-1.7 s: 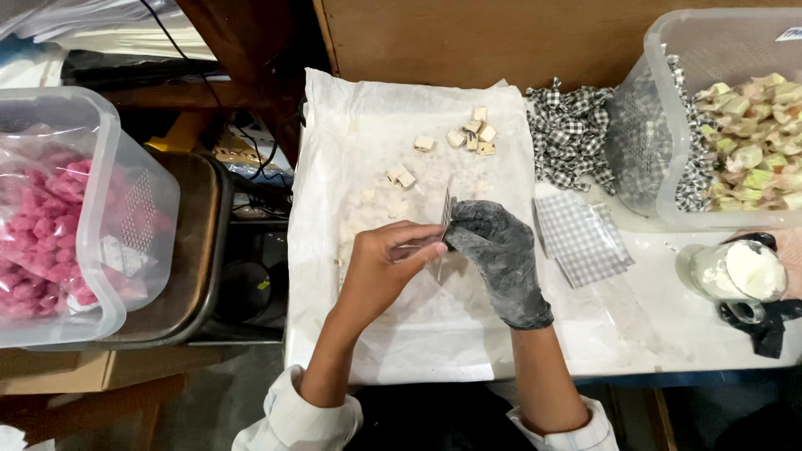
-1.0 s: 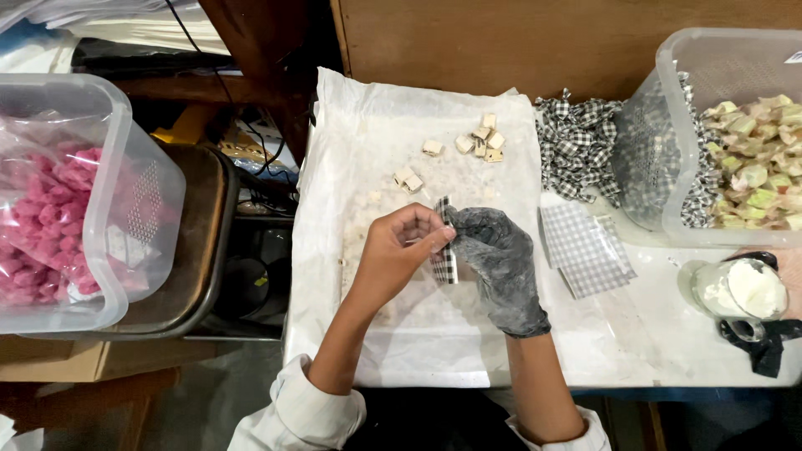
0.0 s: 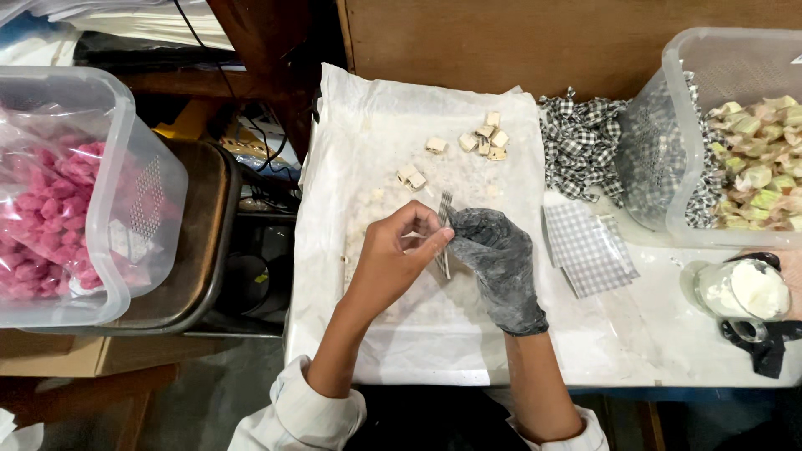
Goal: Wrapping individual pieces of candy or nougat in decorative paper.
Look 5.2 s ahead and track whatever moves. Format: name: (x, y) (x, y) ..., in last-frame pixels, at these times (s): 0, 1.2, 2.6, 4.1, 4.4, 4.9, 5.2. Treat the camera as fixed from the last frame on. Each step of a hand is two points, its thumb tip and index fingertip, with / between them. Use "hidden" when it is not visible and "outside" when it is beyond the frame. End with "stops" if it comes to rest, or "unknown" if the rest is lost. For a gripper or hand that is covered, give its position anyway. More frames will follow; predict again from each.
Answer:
gingham checkered wrapper: (444, 236) (444, 237) (398, 155) (376, 140) (379, 144) (385, 147) (390, 150)
spare gingham checkered wrapper: (447, 238) (448, 240) (581, 226) stops
white nougat cube: (436, 145) (436, 145) hidden (452, 173) (475, 180) (467, 187) (463, 192)
left hand: (449, 233)/(438, 232) (448, 236)/(441, 228) (361, 171)/(373, 151) (358, 155)/(357, 144) (366, 150)/(368, 143) (371, 151)/(372, 144) (375, 154)/(377, 147)
right hand: (453, 238)/(458, 228) (458, 238)/(466, 228) (525, 200)/(540, 174) (444, 183)/(456, 153) (462, 186)/(473, 162) (450, 194)/(461, 175) (451, 199)/(459, 178)

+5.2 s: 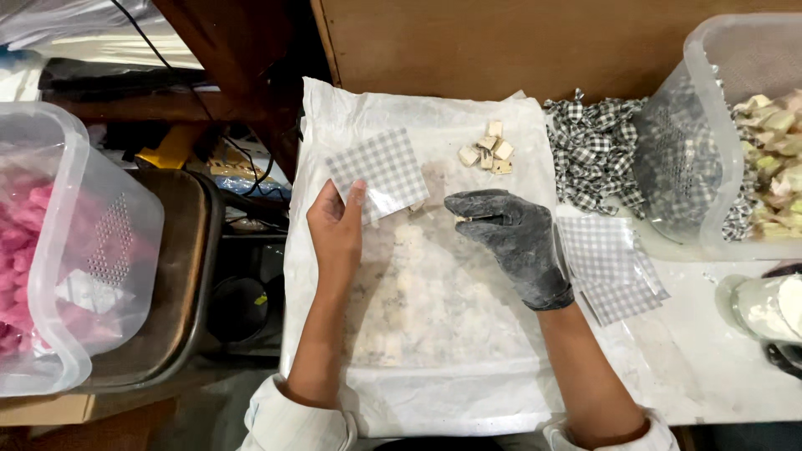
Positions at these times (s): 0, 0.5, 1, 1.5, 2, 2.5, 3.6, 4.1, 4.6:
gingham checkered wrapper: (378, 175) (395, 189) (379, 181) (377, 178) (379, 179) (384, 178) (371, 177) stops
white nougat cube: (462, 219) (467, 215) (484, 199) (449, 228) (449, 228) (449, 228) (449, 228) (450, 254) (419, 305)
left hand: (362, 180)/(363, 172) (370, 202)/(371, 202) (362, 187)/(364, 195) (358, 184)/(362, 192) (360, 188)/(362, 197) (360, 192)/(361, 197) (353, 182)/(356, 187) (357, 178)/(360, 184) (357, 183)/(360, 192)
right hand: (449, 228)/(458, 204) (463, 219)/(472, 187) (485, 205)/(486, 180) (478, 202)/(479, 188) (484, 201)/(483, 185) (459, 222)/(458, 205) (462, 254)/(463, 210) (477, 244)/(457, 238) (472, 256)/(473, 250)

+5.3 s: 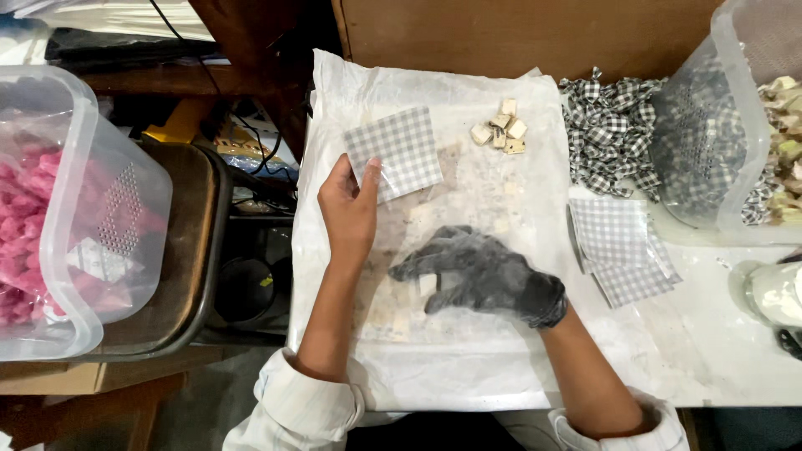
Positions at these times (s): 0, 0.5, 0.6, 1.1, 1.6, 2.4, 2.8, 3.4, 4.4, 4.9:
gingham checkered wrapper: (393, 154) (403, 160) (407, 159) (450, 166) (465, 182) (478, 197) (477, 195) (477, 193) (478, 204) (476, 195)
white nougat cube: (427, 284) (494, 226) (494, 221) (494, 190) (481, 195) (483, 193) (481, 193) (481, 193) hidden hidden
left hand: (368, 168)/(371, 173) (375, 169)/(373, 180) (384, 169)/(376, 184) (434, 170)/(434, 162) (441, 186)/(447, 177) (448, 203)/(462, 214) (458, 193)/(471, 214) (419, 186)/(454, 189) (471, 208)/(468, 180) (465, 217)/(458, 161)
right hand: (450, 236)/(425, 254) (457, 239)/(458, 192) (454, 267)/(446, 207) (478, 194)/(494, 158) (481, 207)/(501, 161) (482, 200)/(503, 173) (478, 204)/(501, 174) (471, 211)/(499, 179) (461, 220)/(505, 156) (473, 195)/(518, 135)

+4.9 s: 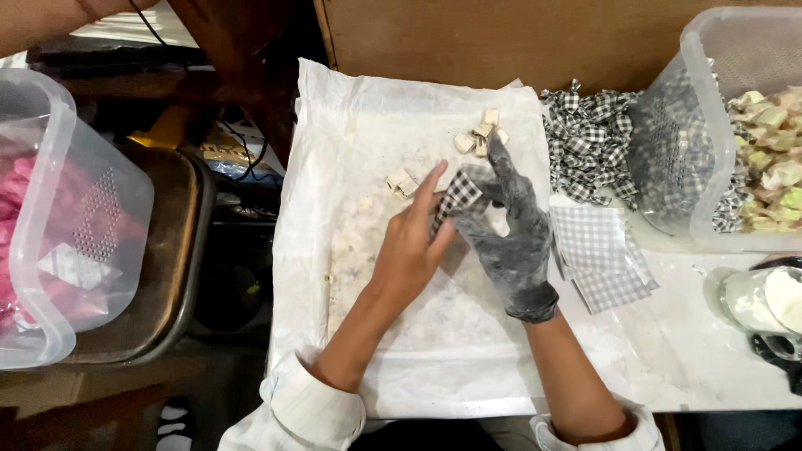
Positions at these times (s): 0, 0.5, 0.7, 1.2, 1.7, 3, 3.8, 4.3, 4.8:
gingham checkered wrapper: (459, 200) (443, 183) (448, 183) (442, 193) (434, 182) (436, 186) (428, 205) (451, 214) (445, 214)
left hand: (448, 222)/(442, 167) (424, 198)/(425, 177) (426, 200)/(424, 180) (440, 201)/(426, 177) (443, 207)/(431, 180) (449, 213)/(440, 190) (459, 219)/(445, 219) (466, 234)/(455, 200) (451, 226)/(448, 206)
right hand: (456, 200)/(499, 142) (455, 202)/(481, 164) (457, 193)/(474, 164) (448, 189)/(451, 164) (453, 218)/(460, 182) (463, 211)/(477, 162) (443, 225)/(452, 194) (436, 212)/(467, 187) (448, 214)/(463, 192)

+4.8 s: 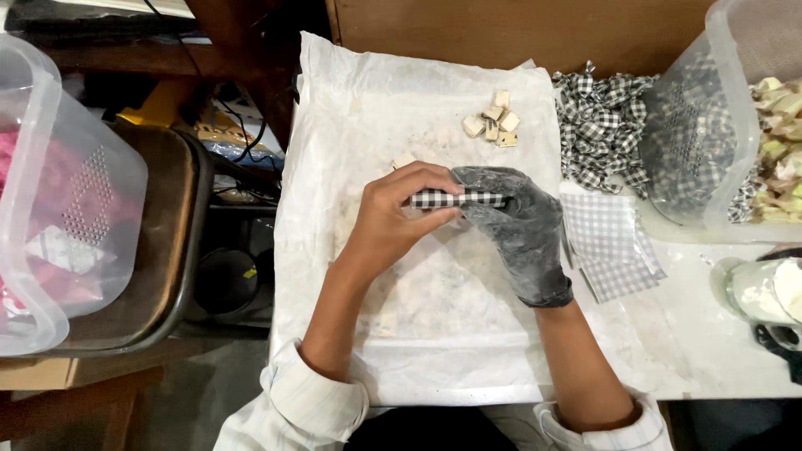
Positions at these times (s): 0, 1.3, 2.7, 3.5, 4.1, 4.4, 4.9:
gingham checkered wrapper: (454, 199) (440, 191) (435, 195) (434, 194) (434, 202) (438, 184) (437, 201)
left hand: (461, 212)/(459, 191) (459, 205)/(457, 180) (455, 209)/(452, 182) (454, 209)/(451, 179) (449, 214)/(452, 182) (442, 197)/(430, 161) (456, 220)/(453, 185)
right hand: (456, 199)/(472, 177) (468, 194)/(480, 170) (480, 201)/(486, 183) (454, 204)/(461, 190) (457, 200)/(463, 184) (474, 181)/(486, 167) (467, 213)/(470, 198)

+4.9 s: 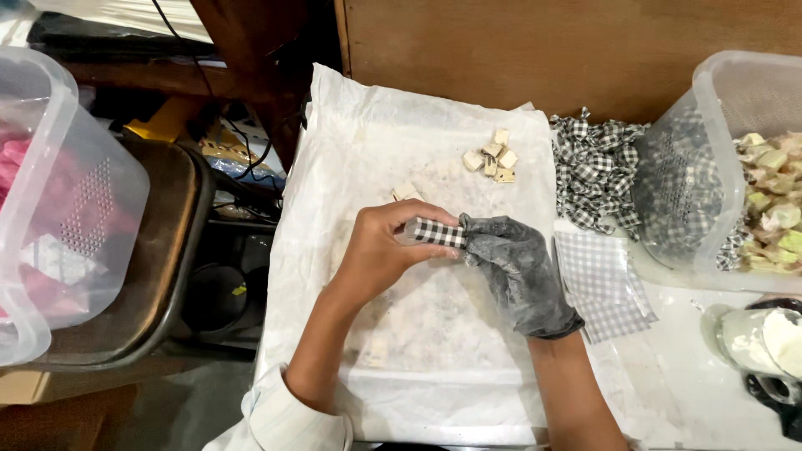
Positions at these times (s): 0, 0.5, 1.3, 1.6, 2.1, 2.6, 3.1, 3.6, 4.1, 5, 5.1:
gingham checkered wrapper: (439, 233) (441, 216) (442, 226) (439, 220) (443, 222) (437, 216) (446, 230) (446, 234) (447, 225) (455, 223) (461, 223)
left hand: (457, 253)/(456, 219) (457, 228)/(447, 187) (461, 242)/(449, 184) (457, 230)/(435, 176) (459, 244)/(443, 176) (459, 235)/(432, 181) (464, 259)/(442, 177) (459, 261)/(448, 184) (461, 246)/(458, 221) (467, 243)/(467, 212) (461, 238)/(466, 205)
right hand: (467, 246)/(471, 231) (470, 230)/(488, 214) (467, 228)/(484, 213) (472, 227)/(492, 198) (468, 239)/(484, 189) (464, 234)/(489, 206) (454, 246)/(456, 195) (456, 243)/(458, 208) (461, 249)/(470, 193) (461, 226)/(485, 211) (461, 226)/(485, 208)

